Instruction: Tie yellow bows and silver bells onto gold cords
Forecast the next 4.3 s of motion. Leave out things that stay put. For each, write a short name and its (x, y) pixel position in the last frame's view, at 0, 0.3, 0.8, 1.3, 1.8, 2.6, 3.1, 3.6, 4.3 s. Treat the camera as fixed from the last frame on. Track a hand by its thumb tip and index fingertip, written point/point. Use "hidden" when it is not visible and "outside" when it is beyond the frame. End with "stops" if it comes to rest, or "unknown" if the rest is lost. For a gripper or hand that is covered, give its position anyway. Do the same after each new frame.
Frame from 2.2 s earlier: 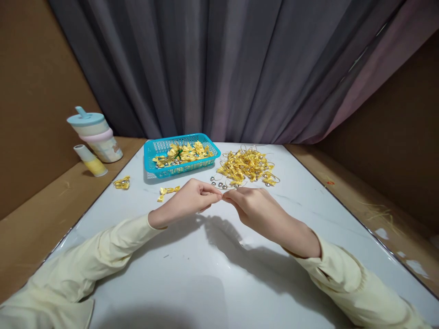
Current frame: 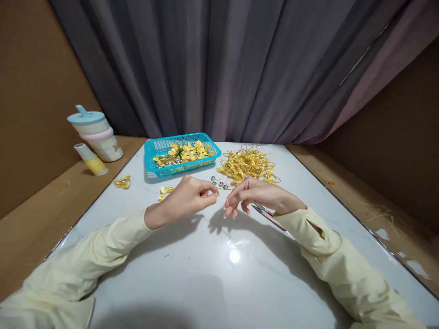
pink-handled thread snips: (269, 218) (269, 218) hidden hidden hidden (264, 213) (283, 217) (254, 246) (239, 240)
thin gold cord: (221, 197) (224, 212) (227, 211) (228, 213) (229, 215) (228, 224) (229, 220) (235, 231) (236, 236)
thin gold cord: hidden hidden (255, 197) (255, 197) (255, 197) (255, 197) (263, 208) (260, 229) (260, 229)
left hand: (212, 195)/(217, 199) (225, 218)/(229, 211) (226, 217)/(225, 223) (224, 217)/(222, 229) (230, 221)/(222, 219) (225, 225)/(222, 231) (228, 219)/(225, 232) (233, 232)/(225, 246) (233, 235)/(232, 247)
right hand: (233, 202)/(226, 210) (232, 216)/(223, 223) (237, 217)/(235, 227) (239, 216)/(242, 225) (237, 215)/(240, 224) (269, 216)/(277, 218) (289, 220)/(285, 222) (250, 246)/(252, 248) (241, 241)/(239, 248)

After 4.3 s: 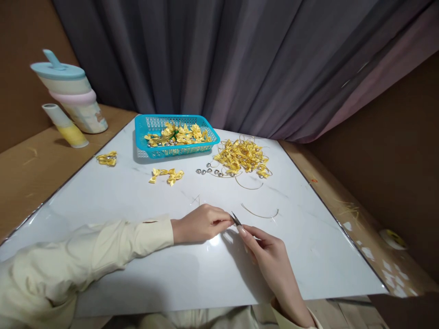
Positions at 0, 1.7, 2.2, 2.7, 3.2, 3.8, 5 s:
pink-handled thread snips: (241, 228) (323, 226) (321, 228) (329, 233) stops
yellow ribbon bow: (161, 173) (161, 173) (161, 173) (161, 173) (161, 173) (167, 171) (207, 213)
thin gold cord: (234, 223) (234, 236) (200, 206) (202, 221) (242, 220) (252, 217) (227, 227)
left hand: (231, 222)/(228, 233) (232, 238)/(221, 241) (235, 244)/(228, 239) (232, 293)/(226, 280) (235, 283)/(227, 267) (175, 182)/(169, 174) (218, 203)/(216, 217)
right hand: (240, 228)/(235, 234) (321, 225)/(324, 225) (320, 226)/(311, 228) (230, 226)/(216, 231) (247, 189)/(244, 185) (255, 186)/(252, 192) (225, 214)/(221, 225)

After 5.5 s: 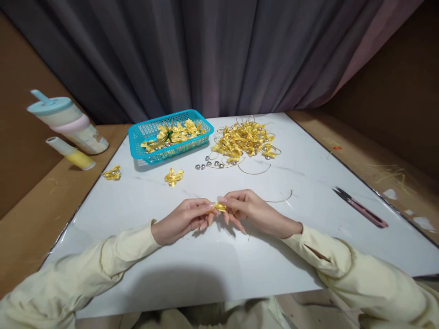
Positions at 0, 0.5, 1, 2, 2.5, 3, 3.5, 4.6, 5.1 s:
yellow ribbon bow: (219, 207) (218, 200) (219, 202) (216, 198) stops
thin gold cord: (230, 226) (228, 223) (227, 224) (227, 198) (221, 209) (218, 208) stops
left hand: (215, 205)/(213, 217) (212, 201)/(211, 211) (215, 203)/(210, 212) (212, 199)/(209, 206) (212, 199)/(212, 204) (212, 200)/(212, 203) (212, 201)/(208, 207) (209, 200)/(208, 207) (209, 201)/(206, 210)
right hand: (220, 200)/(222, 217) (223, 203)/(221, 213) (221, 201)/(222, 212) (233, 185)/(224, 180) (218, 203)/(226, 217) (217, 204)/(222, 220) (217, 206)/(222, 219) (221, 207)/(225, 219) (220, 206)/(222, 216)

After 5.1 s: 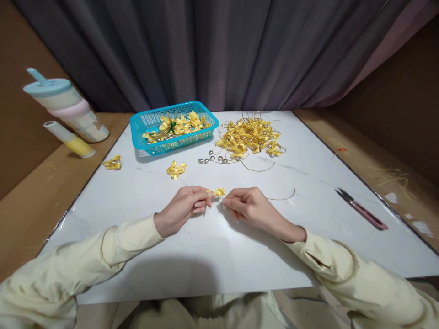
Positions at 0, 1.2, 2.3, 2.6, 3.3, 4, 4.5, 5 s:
thin gold cord: (222, 201) (219, 202) (218, 199) (221, 194) (218, 203) (216, 199) (216, 197) (217, 194)
left hand: (213, 196)/(210, 204) (213, 197)/(210, 205) (215, 193)/(215, 192) (212, 188)/(219, 187) (218, 201)/(223, 197) (217, 197)/(224, 195) (218, 199)/(219, 203) (218, 205)/(221, 206)
right hand: (224, 200)/(226, 211) (223, 201)/(228, 216) (221, 201)/(218, 210) (226, 203)/(224, 208) (220, 212)/(221, 219) (218, 207)/(217, 210) (219, 210)/(214, 210) (219, 196)/(215, 182)

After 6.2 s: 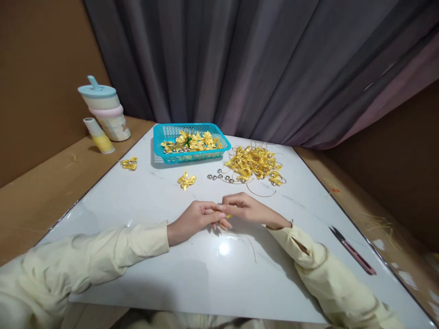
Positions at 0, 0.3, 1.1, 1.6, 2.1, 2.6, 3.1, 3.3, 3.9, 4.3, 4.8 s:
yellow ribbon bow: (228, 217) (229, 218) (231, 227) (232, 230) (230, 220) (231, 244) (230, 236) stops
thin gold cord: (247, 239) (227, 207) (242, 193) (248, 191) (248, 189) (240, 203) (230, 200) (229, 201) (227, 199) stops
left hand: (228, 213)/(229, 217) (231, 218)/(229, 224) (233, 226)/(228, 232) (233, 229)/(228, 235) (232, 223)/(226, 226) (226, 247)/(224, 252) (224, 240)/(217, 245) (224, 236)/(217, 241) stops
right hand: (220, 208)/(229, 217) (225, 193)/(235, 207) (254, 166)/(263, 179) (259, 164)/(269, 176) (260, 164)/(255, 165) (242, 184)/(241, 185) (227, 175)/(226, 172) (229, 175)/(226, 168) (226, 175)/(225, 170) (227, 175)/(225, 170) (220, 177)/(217, 174)

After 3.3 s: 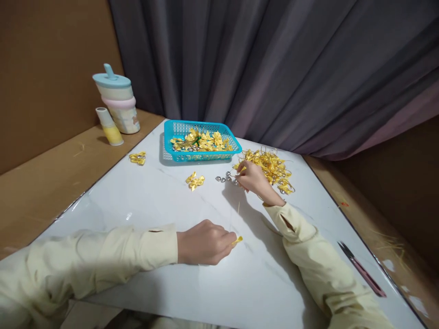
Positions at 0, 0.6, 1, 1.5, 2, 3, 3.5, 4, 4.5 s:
yellow ribbon bow: (238, 240) (237, 239) (238, 238) (239, 241) (239, 241) (236, 218) (235, 215) (235, 209) (237, 207)
thin gold cord: (239, 207) (237, 205) (236, 204) (234, 205) (233, 212) (269, 189) (281, 230) (277, 251) (249, 228)
small silver bell: (228, 178) (228, 178) (228, 178) (228, 180) (228, 183) (296, 162) (339, 241) (232, 209) (230, 217)
left hand: (234, 243)/(225, 248) (233, 243)/(225, 248) (231, 243)/(224, 247) (230, 244)/(224, 247) (230, 244)/(224, 248) (231, 219)/(236, 222) (234, 217)/(233, 222) (232, 213)/(232, 214) (235, 210)/(235, 209)
right hand: (239, 179)/(237, 172) (235, 179)/(235, 173) (237, 179)/(235, 173) (230, 180)/(227, 177) (229, 189)/(222, 189) (297, 158)/(297, 161) (366, 246)/(355, 260) outside (265, 231)/(256, 232)

